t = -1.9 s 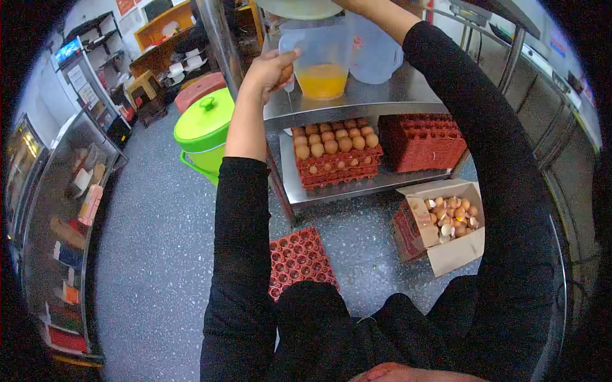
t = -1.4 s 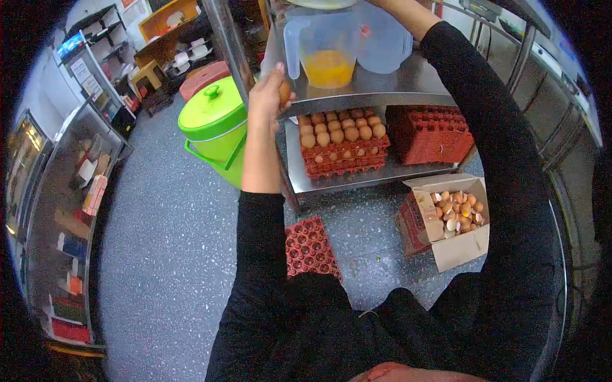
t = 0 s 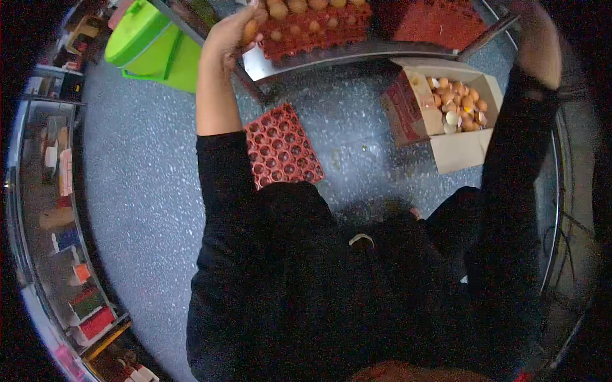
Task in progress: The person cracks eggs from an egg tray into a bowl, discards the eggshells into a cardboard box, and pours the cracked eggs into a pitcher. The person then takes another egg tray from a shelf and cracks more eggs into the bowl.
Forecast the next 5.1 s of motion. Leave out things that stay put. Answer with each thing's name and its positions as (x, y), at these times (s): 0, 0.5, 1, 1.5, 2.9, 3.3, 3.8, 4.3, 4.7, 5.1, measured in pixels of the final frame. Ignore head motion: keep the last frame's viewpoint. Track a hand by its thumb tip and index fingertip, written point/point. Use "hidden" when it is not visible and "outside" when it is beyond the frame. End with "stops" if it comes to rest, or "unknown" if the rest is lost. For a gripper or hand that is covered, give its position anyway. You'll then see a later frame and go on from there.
empty red egg tray: (280, 150) (280, 150) (280, 150) (271, 153) (407, 60) (446, 8) outside outside outside outside
brown egg: (250, 31) (287, 113) (324, 130) (346, 138) (533, 119) (524, 168) (515, 181) (517, 187) (516, 176) (481, 101)
left hand: (255, 10)/(263, 24) (287, 91)/(294, 107) (331, 135)/(326, 125) (252, 157)/(241, 169) (333, 45)/(335, 39) outside outside outside outside (243, 1)/(230, 12)
right hand: outside (361, 140)/(361, 134) (339, 124)/(343, 124) (336, 124)/(339, 131) (524, 115)/(521, 108) (525, 160)/(523, 154) (518, 172)/(517, 168) (521, 178)/(520, 174) (521, 164)/(517, 160) (463, 74)/(459, 72)

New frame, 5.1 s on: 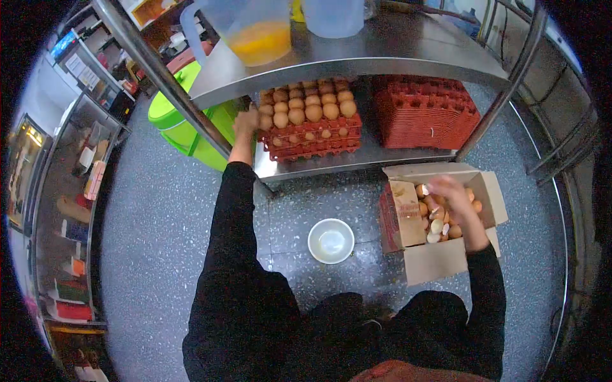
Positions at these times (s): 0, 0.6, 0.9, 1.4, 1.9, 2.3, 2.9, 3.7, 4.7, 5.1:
red tray full of eggs: (308, 105) (312, 109) (312, 109) (314, 107) (315, 108) (316, 107) (317, 103) (311, 181) (262, 253) (265, 250)
brown egg: (460, 207) (367, 103) (362, 101) (364, 98) (367, 98) (368, 96) (374, 89) (381, 196) (300, 263) (313, 256)
left hand: (254, 105)/(246, 112) (261, 97)/(272, 98) (259, 97)/(272, 98) (258, 97)/(273, 97) (258, 97)/(272, 98) (267, 97)/(273, 97) (261, 99)/(267, 95) (256, 186)/(260, 176) (222, 256)/(228, 251) (227, 251)/(233, 247)
right hand: (431, 185)/(430, 183) (357, 94)/(359, 97) (354, 92)/(357, 98) (354, 88)/(357, 92) (360, 91)/(360, 91) (363, 85)/(362, 89) (368, 83)/(366, 82) (371, 180)/(369, 184) (291, 256)/(292, 256) (293, 255)/(293, 253)

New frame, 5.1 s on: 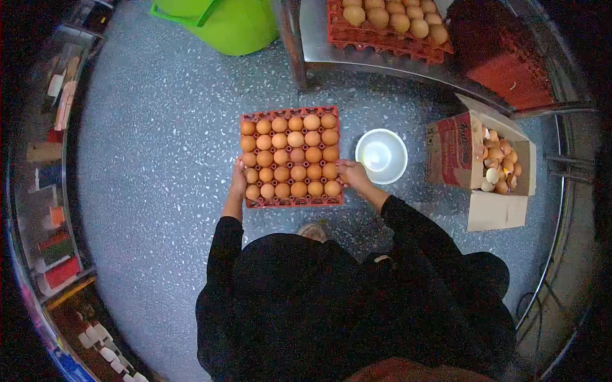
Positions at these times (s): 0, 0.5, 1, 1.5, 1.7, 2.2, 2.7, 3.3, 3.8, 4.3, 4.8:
white bowl: (381, 156) (381, 156) (384, 157) (393, 155) stops
brown egg: (366, 175) (387, 167) (408, 160) (402, 154) (397, 154) (406, 155) (400, 166) hidden hidden hidden hidden
brown egg: (333, 188) (333, 188) (332, 187) (361, 153) (375, 149) (380, 153) (383, 151) (382, 151) (383, 155) (395, 151) hidden
left hand: (242, 160)/(249, 154) (300, 179)/(297, 163) (333, 196)/(339, 189) (365, 154)/(366, 148) (378, 141)/(385, 141) (382, 137)/(391, 149) (392, 156)/(391, 149) (390, 160)/(386, 145) (386, 163)/(390, 148) (389, 156)/(400, 146) (520, 169)/(530, 145)
right hand: (336, 168)/(334, 165) (345, 166)/(348, 170) (406, 150)/(402, 147) (396, 154)/(402, 144) (393, 157)/(400, 143) (397, 158)/(403, 146) (395, 157)/(393, 154) (389, 159)/(391, 153) (395, 162)/(398, 150) (405, 161)/(409, 149) (522, 168)/(526, 165)

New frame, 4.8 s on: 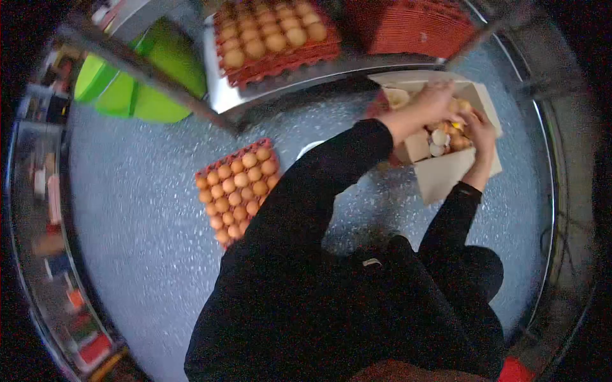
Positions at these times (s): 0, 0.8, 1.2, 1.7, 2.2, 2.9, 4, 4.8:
white bowl: (314, 151) (320, 168) (318, 173) stops
brown egg: hidden hidden hidden (321, 167) (315, 171) hidden hidden (336, 175)
brown egg: hidden (271, 217) (271, 215) (300, 183) (312, 174) (314, 167) stops
left hand: (455, 117)/(456, 87) (272, 220)/(269, 212) (273, 218)/(273, 211) (300, 183)/(301, 176) (303, 160)/(319, 161) (318, 171)/(319, 162) (323, 177)/(318, 166) (317, 178)/(320, 161)
right hand: (464, 115)/(469, 110) (337, 162)/(339, 147) (337, 171)/(339, 157) (314, 169)/(317, 160) (316, 173)/(318, 160) (324, 168)/(324, 164) (324, 175)/(325, 168) (330, 179)/(329, 169)

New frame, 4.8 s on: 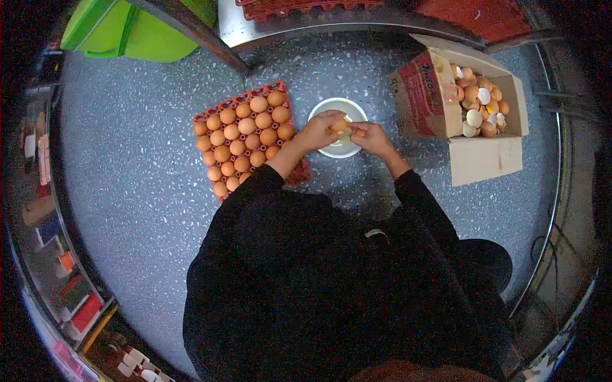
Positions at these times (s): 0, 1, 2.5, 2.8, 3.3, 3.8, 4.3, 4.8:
brown egg: (359, 134) (376, 127) hidden hidden hidden hidden hidden hidden
brown egg: (339, 124) (349, 120) (338, 117) (339, 123) (342, 121) (426, 81) hidden hidden
left hand: (337, 134)/(344, 115) (339, 130)/(359, 115) (338, 128)/(337, 104) (334, 135)/(345, 119) (334, 132)/(351, 123) (427, 99)/(427, 68) (480, 128)/(475, 117) (469, 121)/(469, 113)
right hand: (352, 137)/(351, 125) (368, 137)/(363, 124) (354, 128)/(357, 126) (360, 133)/(362, 131) (364, 126)/(367, 127) (454, 87)/(453, 87) (495, 106)/(496, 109) (484, 103)/(487, 97)

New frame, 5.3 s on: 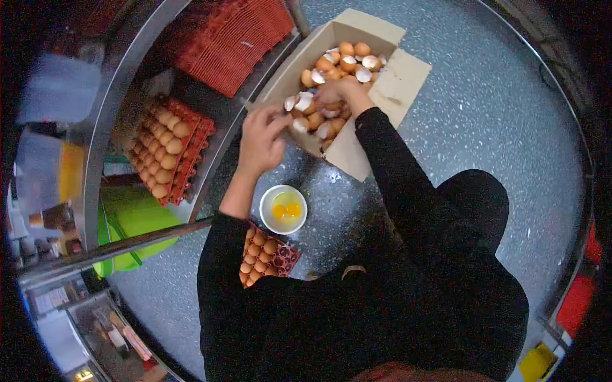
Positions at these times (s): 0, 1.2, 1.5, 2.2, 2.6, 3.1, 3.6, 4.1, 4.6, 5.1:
brown egg: hidden hidden (256, 187) (263, 220) (263, 209) (272, 209) stops
brown egg: hidden (264, 277) (265, 277) (253, 252) (266, 220) (271, 218) (268, 220) hidden hidden hidden
left hand: (283, 139)/(291, 121) (240, 278)/(236, 271) (269, 280)/(264, 274) (256, 253)/(252, 241) (256, 216)/(268, 209) (265, 213)/(276, 207) (274, 216)/(273, 209) (272, 216)/(275, 211) (278, 221)/(275, 213) (278, 218)/(275, 215)
right hand: (320, 106)/(322, 100) (300, 101)/(304, 94) (234, 186)/(236, 178) (261, 230)/(260, 218) (262, 216)/(257, 205) (271, 212)/(267, 203) (266, 204)/(270, 206) (275, 212)/(270, 203) stops

